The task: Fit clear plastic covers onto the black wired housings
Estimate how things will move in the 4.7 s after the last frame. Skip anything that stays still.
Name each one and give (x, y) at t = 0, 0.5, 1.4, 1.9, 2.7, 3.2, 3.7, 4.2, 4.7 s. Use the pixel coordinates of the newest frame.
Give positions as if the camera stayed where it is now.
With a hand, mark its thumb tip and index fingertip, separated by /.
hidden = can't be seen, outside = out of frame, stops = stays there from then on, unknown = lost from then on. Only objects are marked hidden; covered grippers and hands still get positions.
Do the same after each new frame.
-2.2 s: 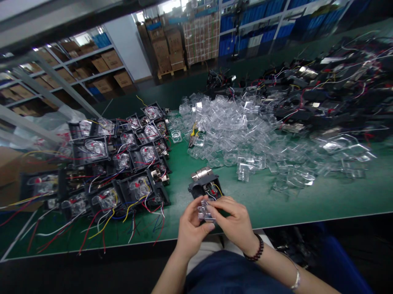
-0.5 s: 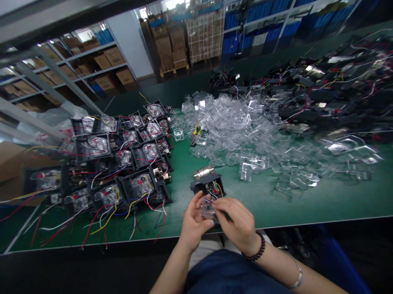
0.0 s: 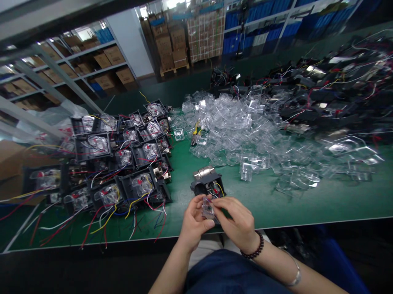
left hand: (213, 223)/(204, 197) (209, 223)/(203, 196) (201, 209)/(204, 197) (197, 196)/(201, 200) (196, 201)/(201, 204) (197, 202)/(202, 204) (197, 201)/(201, 203) stops
right hand: (216, 205)/(211, 207) (217, 208)/(210, 200) (217, 205)/(208, 203) (217, 217)/(211, 219) (211, 209)/(208, 209) (209, 208)/(208, 213) (209, 208)/(207, 209) (213, 210)/(203, 207) (209, 204)/(206, 207)

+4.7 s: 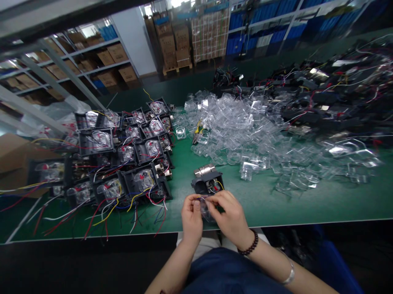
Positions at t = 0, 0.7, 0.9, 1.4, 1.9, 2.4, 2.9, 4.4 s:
clear plastic cover: (207, 211) (207, 212) (207, 212) (210, 212) (206, 210) (208, 211) (210, 217) (208, 198)
left hand: (197, 199)/(200, 198) (197, 199)/(200, 200) (197, 200)/(201, 200) (201, 201)/(202, 201) (214, 221)/(204, 199) (214, 224)/(207, 199) (204, 204)/(207, 206) (216, 203)/(208, 192)
right hand: (209, 201)/(206, 204) (209, 203)/(208, 206) (209, 203)/(208, 206) (210, 201)/(209, 205) (213, 202)/(207, 202) (207, 199)/(211, 202) (219, 210)/(215, 208) (220, 230)/(214, 234)

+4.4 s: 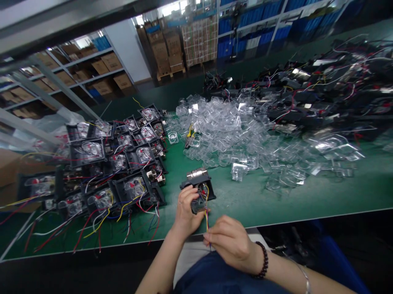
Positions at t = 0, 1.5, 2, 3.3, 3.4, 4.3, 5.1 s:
left hand: (207, 207)/(198, 196) (204, 206)/(206, 199) (202, 200)/(201, 190) (203, 201)/(201, 189) (204, 201)/(201, 189) (203, 201)/(201, 189) (201, 203)/(197, 195)
right hand: (210, 234)/(204, 238) (208, 216)/(211, 229) (210, 228)/(221, 239) (204, 215)/(207, 228) (207, 216)/(208, 229) (203, 217)/(207, 221) (212, 198)/(205, 196)

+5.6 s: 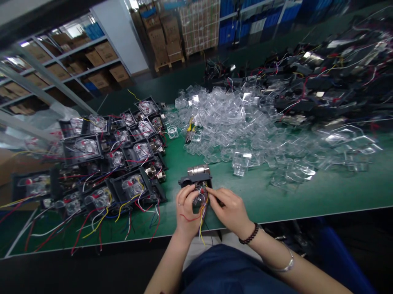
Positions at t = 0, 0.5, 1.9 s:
right hand: (212, 195)/(205, 192) (202, 192)/(205, 183) (208, 219)/(197, 217)

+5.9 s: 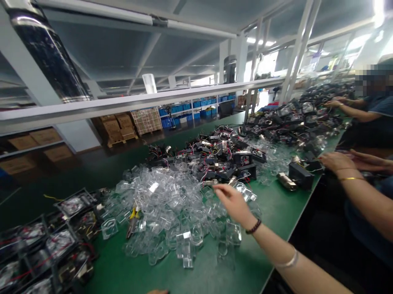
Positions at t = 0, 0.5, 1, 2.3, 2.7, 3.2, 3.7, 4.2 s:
black wired housing with metal cylinder: hidden (216, 157) (199, 187) outside outside outside stops
right hand: (216, 191)/(211, 189) (215, 161)/(212, 159) (212, 186)/(203, 184) outside outside outside outside outside

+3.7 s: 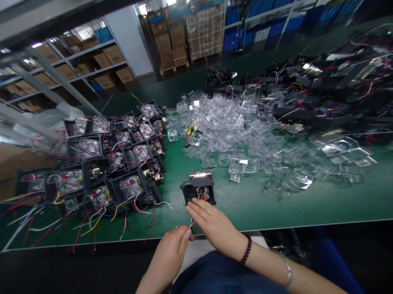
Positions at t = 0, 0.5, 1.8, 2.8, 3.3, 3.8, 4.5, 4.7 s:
left hand: (189, 230)/(195, 244) (190, 223)/(193, 234) (194, 214)/(198, 211) (203, 208)/(201, 216) (203, 209)/(202, 215) (190, 191)/(190, 180) (201, 165)/(208, 165) (202, 160)/(205, 162)
right hand: (197, 221)/(186, 210) (194, 229)/(186, 223) (202, 215)/(198, 220) (206, 213)/(203, 219) (207, 213)/(204, 218) (209, 208)/(207, 213) (212, 205)/(210, 211) (212, 206)/(210, 211)

